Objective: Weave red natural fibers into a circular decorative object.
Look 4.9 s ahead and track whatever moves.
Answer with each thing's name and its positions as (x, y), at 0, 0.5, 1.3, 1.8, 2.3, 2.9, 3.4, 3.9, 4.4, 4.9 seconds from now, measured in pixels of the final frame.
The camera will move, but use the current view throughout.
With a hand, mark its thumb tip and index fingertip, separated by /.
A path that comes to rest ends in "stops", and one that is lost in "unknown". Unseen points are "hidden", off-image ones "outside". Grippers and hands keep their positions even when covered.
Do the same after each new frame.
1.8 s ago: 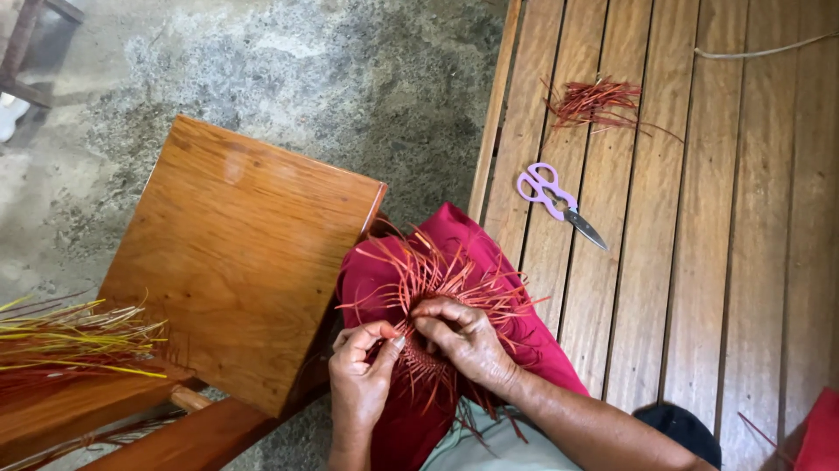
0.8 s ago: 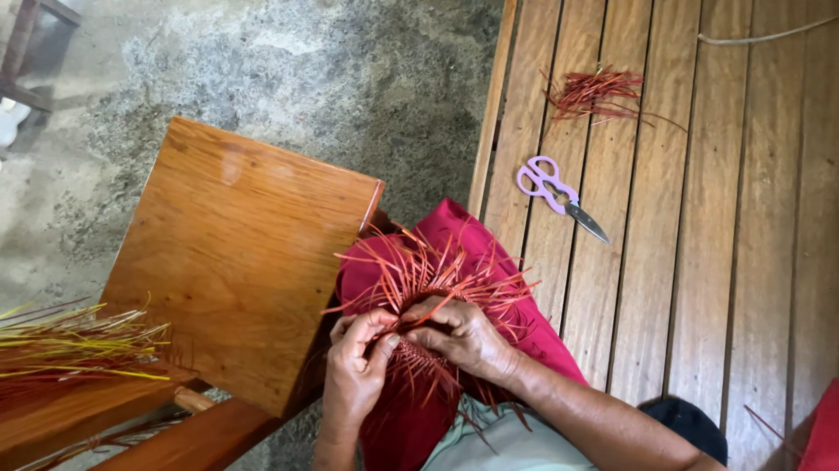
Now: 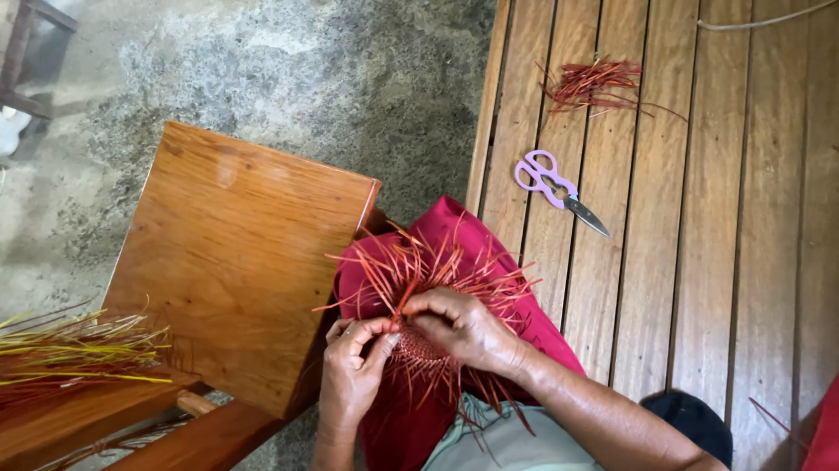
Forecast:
red woven fiber hat-shaped ornament: (425, 318) (425, 321) (420, 317) (424, 317) (430, 315) (410, 315) (407, 319) (413, 300) (403, 298) (398, 298)
left hand: (395, 341)/(394, 332) (394, 338)/(394, 326) (394, 338)/(381, 317) (389, 336)/(385, 328) (395, 330)/(389, 328) (368, 356)/(372, 346) (384, 359)/(378, 350) (378, 343)/(378, 336) (373, 343)/(368, 335) (380, 347)/(382, 336)
right hand: (418, 326)/(405, 315) (414, 331)/(406, 323) (400, 324)/(385, 319) (406, 326)/(399, 322) (416, 328)/(408, 324) (392, 341)/(383, 335) (397, 320)/(393, 321) (436, 308)/(447, 272) (547, 228)/(552, 210) (387, 323)/(384, 320)

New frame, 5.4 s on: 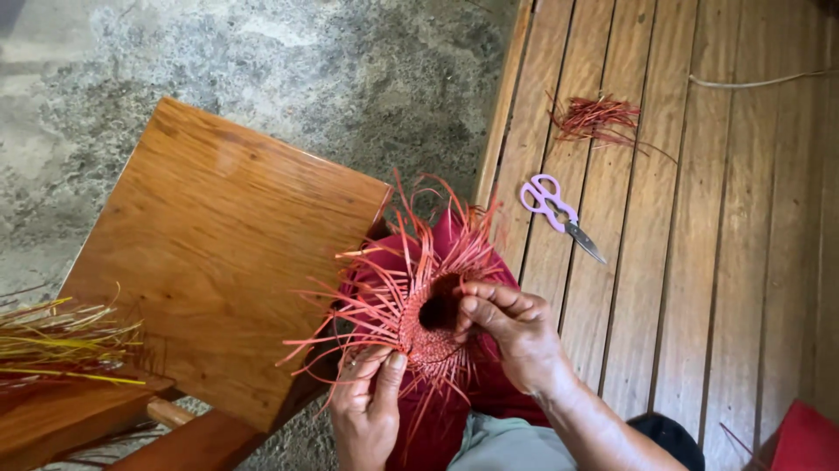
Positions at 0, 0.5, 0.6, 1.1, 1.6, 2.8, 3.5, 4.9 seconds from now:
left hand: (399, 363)/(394, 351) (392, 355)/(388, 348) (388, 353)/(390, 346) (409, 361)/(401, 350) (408, 368)/(407, 359) (410, 367)/(412, 354) (406, 362)/(403, 354) (409, 357)/(403, 355)
right hand: (471, 306)/(459, 291) (468, 386)/(443, 381) (458, 442)/(434, 429) (466, 346)/(454, 336) (443, 364)/(442, 357) (434, 365)/(433, 361) (443, 364)/(420, 353) (442, 377)/(418, 347)

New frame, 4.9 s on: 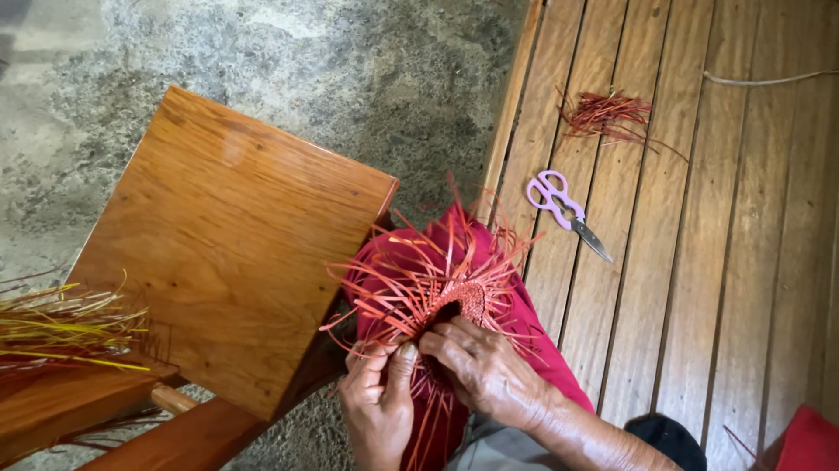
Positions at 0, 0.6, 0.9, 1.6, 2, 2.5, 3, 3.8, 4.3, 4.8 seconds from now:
red woven fiber hat-shaped ornament: (448, 317) (451, 318) (447, 306) (444, 302) (445, 299) (452, 301) (448, 299) (450, 302) stops
left hand: (413, 352)/(406, 350) (404, 349)/(405, 342) (406, 354)/(412, 350) (414, 351)/(413, 340) (417, 350)/(414, 343) (428, 356)/(426, 347) (413, 349)/(409, 341) (412, 350)/(408, 349) (416, 348)/(414, 338) (415, 349)/(417, 340)
right hand: (446, 373)/(422, 343) (441, 354)/(437, 351) (435, 352)/(433, 351) (441, 355)/(432, 347) (443, 348)/(438, 346) (450, 353)/(444, 347) (444, 348)/(435, 345) (446, 349)/(442, 323) (444, 351)/(441, 335) (444, 354)/(441, 334)

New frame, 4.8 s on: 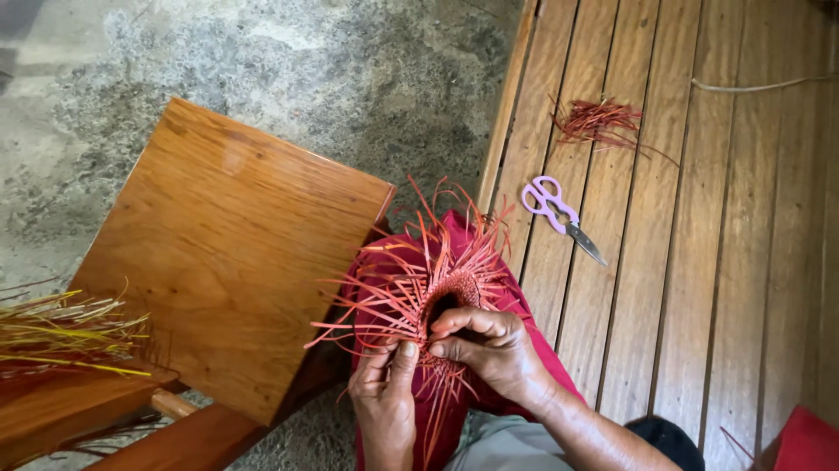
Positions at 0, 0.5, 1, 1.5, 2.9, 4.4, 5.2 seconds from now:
red woven fiber hat-shaped ornament: (447, 309) (447, 311) (446, 317) (436, 324) (433, 317) (435, 321) (435, 343)
right hand: (438, 354)/(435, 335) (442, 352)/(436, 346) (440, 369)/(436, 341) (424, 367)/(394, 351) (424, 371)/(425, 365) (422, 364)/(424, 362) (393, 325)/(370, 329)

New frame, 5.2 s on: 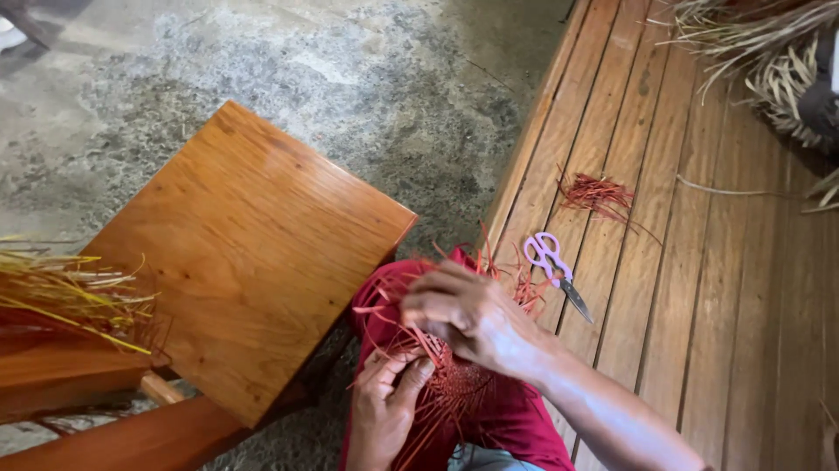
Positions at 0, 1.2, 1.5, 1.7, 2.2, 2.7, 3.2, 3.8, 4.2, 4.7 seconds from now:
red woven fiber hat-shaped ornament: (454, 351) (454, 330) (456, 336) (451, 335) (458, 342) (460, 348) (461, 356) (457, 358) (429, 316) (428, 315)
left hand: (429, 370)/(425, 360) (414, 372)/(398, 362) (427, 358)/(422, 349) (421, 358)/(413, 350) (420, 360)/(410, 347) (419, 361)/(414, 349) (416, 363)/(410, 352) (420, 356)/(418, 345) (383, 337)/(381, 327) (378, 329)/(371, 341)
right hand: (425, 323)/(409, 320) (410, 333)/(402, 315) (434, 329)/(423, 322) (439, 350)/(419, 331) (438, 330)/(437, 322) (437, 339)/(425, 329) (455, 321)/(451, 321) (420, 337)/(421, 330) (540, 314)/(571, 276) (468, 327)/(457, 324)

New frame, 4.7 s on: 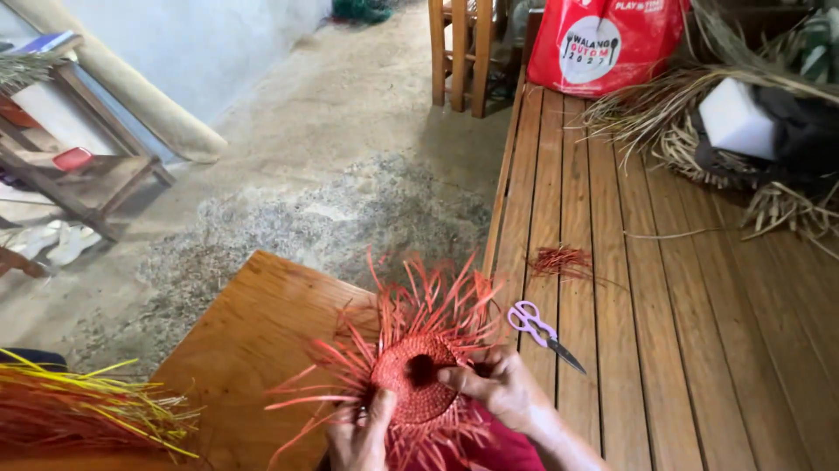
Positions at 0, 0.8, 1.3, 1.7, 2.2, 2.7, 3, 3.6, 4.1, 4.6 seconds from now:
red woven fiber hat-shaped ornament: (418, 375) (432, 388) (322, 359) (288, 353) (275, 353) (284, 366) (290, 361) (293, 364) (296, 354) (299, 354)
left hand: (380, 396)/(376, 410) (389, 408)/(398, 397) (280, 397)/(286, 395) (287, 392)/(267, 384) (291, 433)/(301, 396) (341, 366)/(313, 350) (353, 369)/(324, 352) (356, 367)/(329, 354) (354, 382)/(331, 355) (359, 370)/(325, 348)
right hand: (448, 377)/(440, 377) (465, 372)/(471, 359) (493, 337)/(488, 327) (499, 354)/(498, 351) (324, 353)/(309, 346) (361, 381)/(355, 374) (317, 348)/(321, 341) (317, 337)/(329, 335) (327, 345)/(327, 338) (323, 340)/(327, 331)

